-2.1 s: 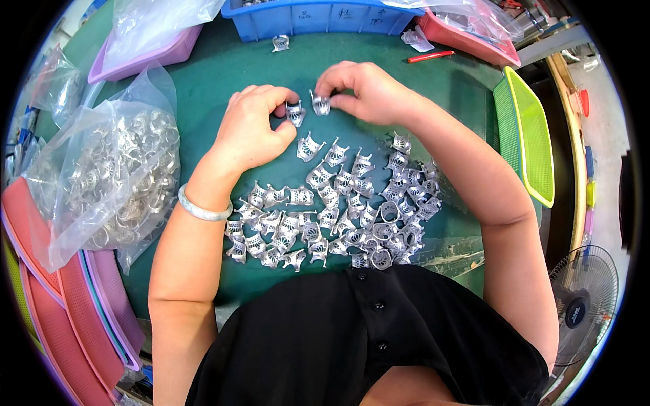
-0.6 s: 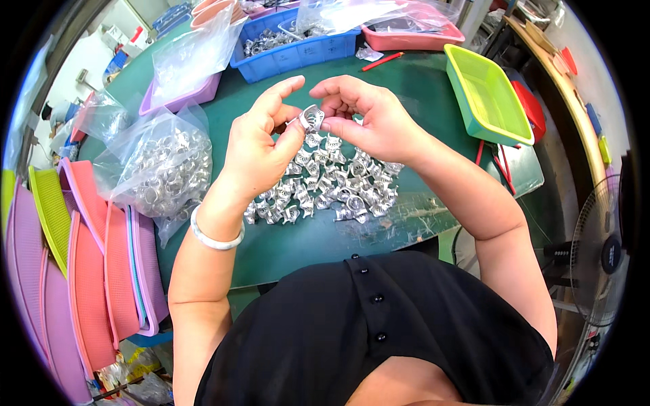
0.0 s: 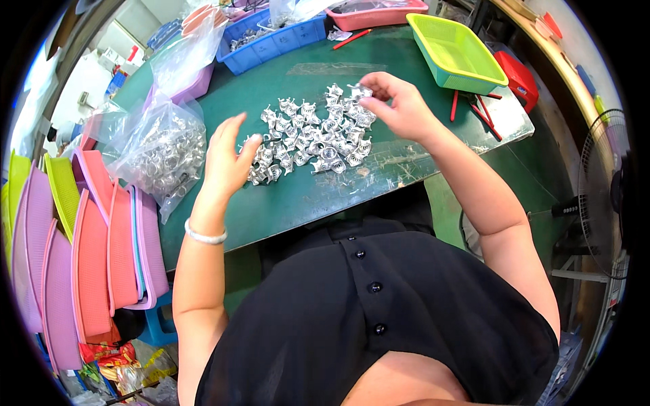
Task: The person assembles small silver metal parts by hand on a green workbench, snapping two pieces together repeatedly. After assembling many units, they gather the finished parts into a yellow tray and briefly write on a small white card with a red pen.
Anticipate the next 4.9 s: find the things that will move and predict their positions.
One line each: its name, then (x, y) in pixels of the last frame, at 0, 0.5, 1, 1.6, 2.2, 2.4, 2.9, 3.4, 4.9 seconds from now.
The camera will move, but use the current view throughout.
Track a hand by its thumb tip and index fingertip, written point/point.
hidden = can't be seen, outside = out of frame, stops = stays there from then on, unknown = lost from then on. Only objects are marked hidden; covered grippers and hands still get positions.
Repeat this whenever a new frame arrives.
small silver metal part: (360, 93) (397, 91) (396, 125) (385, 122) hidden hidden hidden hidden hidden
pile of silver metal parts: (313, 137) (313, 137) (313, 137) (313, 137) (314, 135) (313, 134) (313, 122) (316, 123) (298, 132)
yellow plastic tray: (456, 53) (456, 53) (456, 53) (456, 53) (456, 53) (456, 53) (456, 53) (456, 53) (281, 251)
left hand: (254, 139)/(244, 114) (250, 201)/(233, 180) (256, 202)/(236, 180) (264, 207)/(234, 174) (315, 187)/(285, 129) (323, 185)/(297, 127) (318, 167)/(307, 128) (311, 164)/(289, 117) (244, 282)/(250, 267)
right hand: (362, 104)/(361, 87) (400, 104)/(405, 88) (399, 134)/(404, 123) (389, 144)/(395, 104) (352, 176)/(331, 128) (350, 176)/(329, 131) (338, 165)/(324, 122) (398, 81)/(410, 47) (312, 139)/(300, 114)

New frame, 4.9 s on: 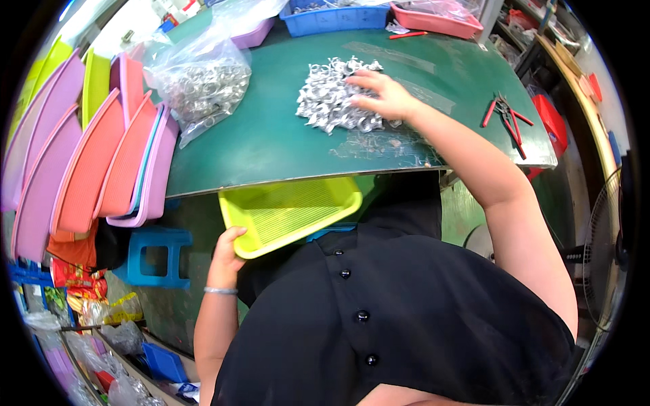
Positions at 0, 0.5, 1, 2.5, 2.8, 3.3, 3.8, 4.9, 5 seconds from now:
pile of silver metal parts: (340, 96) (296, 136) (295, 162) (218, 286) (210, 212) outside (189, 26) hidden hidden
yellow plastic tray: (289, 208) (317, 209) (299, 208) (207, 284) (197, 212) outside (169, 2) outside (380, 43)
clear plastic bag of metal parts: (200, 83) (200, 83) (200, 83) (200, 83) (200, 83) (210, 84) (209, 88) (196, 77) (211, 73)
left hand: (241, 231)/(251, 220) (259, 220)/(271, 208) (243, 223)/(257, 210) (179, 336)/(183, 315) (147, 272)/(158, 246) (170, 80)/(166, 66) (170, 80)/(171, 78) (157, 24)/(161, 21) (169, 14)/(174, 11)
right hand: (353, 105)/(347, 82) (303, 195)/(287, 167) (310, 70)/(309, 59) (247, 222)/(257, 205) (239, 156)/(230, 149) outside outside outside (421, 37)/(417, 31)

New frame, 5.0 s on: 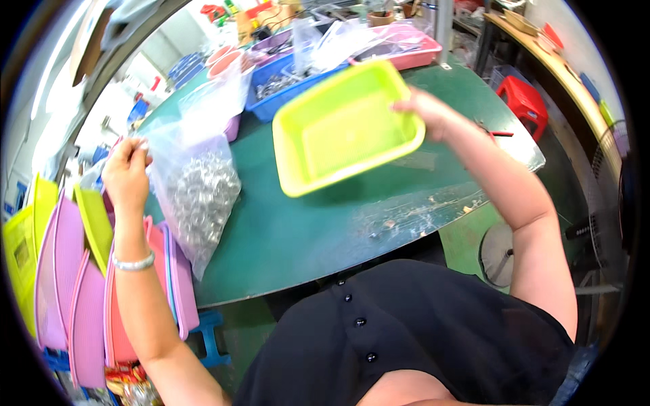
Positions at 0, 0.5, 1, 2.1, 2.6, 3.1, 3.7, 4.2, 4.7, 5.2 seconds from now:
yellow plastic tray: (347, 127) (343, 153) stops
clear plastic bag of metal parts: (198, 191) (206, 196) (226, 205) stops
small white card: hidden hidden hidden hidden hidden hidden hidden (361, 87) (307, 158) (302, 249)
red pen: (372, 87) (372, 87) (372, 87) (372, 87) (372, 87) (372, 87) (372, 87) (368, 91) (365, 94) (446, 100)
left hand: (137, 148)/(140, 143) (165, 128)/(166, 125) (266, 178)/(264, 157) (304, 166)/(305, 156) (301, 170)/(300, 160) (302, 169)/(301, 160) (303, 170)/(301, 161) (357, 87)/(356, 83) (297, 162)/(299, 150) (300, 271)/(303, 263)
right hand: (386, 104)/(379, 92) (398, 96)/(409, 102) (424, 51)/(419, 50) (416, 50)/(414, 51) (420, 50)/(421, 49) (412, 52)/(408, 50) (409, 47)/(408, 47) (360, 62)/(357, 66) (385, 90)/(382, 89) (420, 105)/(416, 100)

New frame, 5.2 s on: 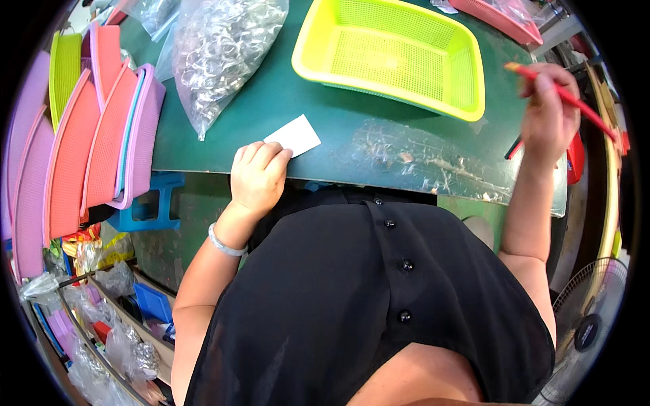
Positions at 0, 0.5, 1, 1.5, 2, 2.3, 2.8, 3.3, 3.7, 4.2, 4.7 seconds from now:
red pen: (561, 96) (337, 121) (332, 138) (337, 137) (345, 123) (416, 124) (337, 129) (341, 131) (363, 133) (360, 148) (522, 55)
right hand: (522, 72)/(520, 64) (304, 135)/(313, 131) (306, 144)/(313, 137) (310, 142)/(318, 137) (320, 124)/(326, 122) (396, 118)/(402, 117) (314, 134)/(321, 128) (319, 135)/(325, 131) (336, 137)/(340, 134) (336, 136)/(339, 133) (527, 60)/(524, 53)

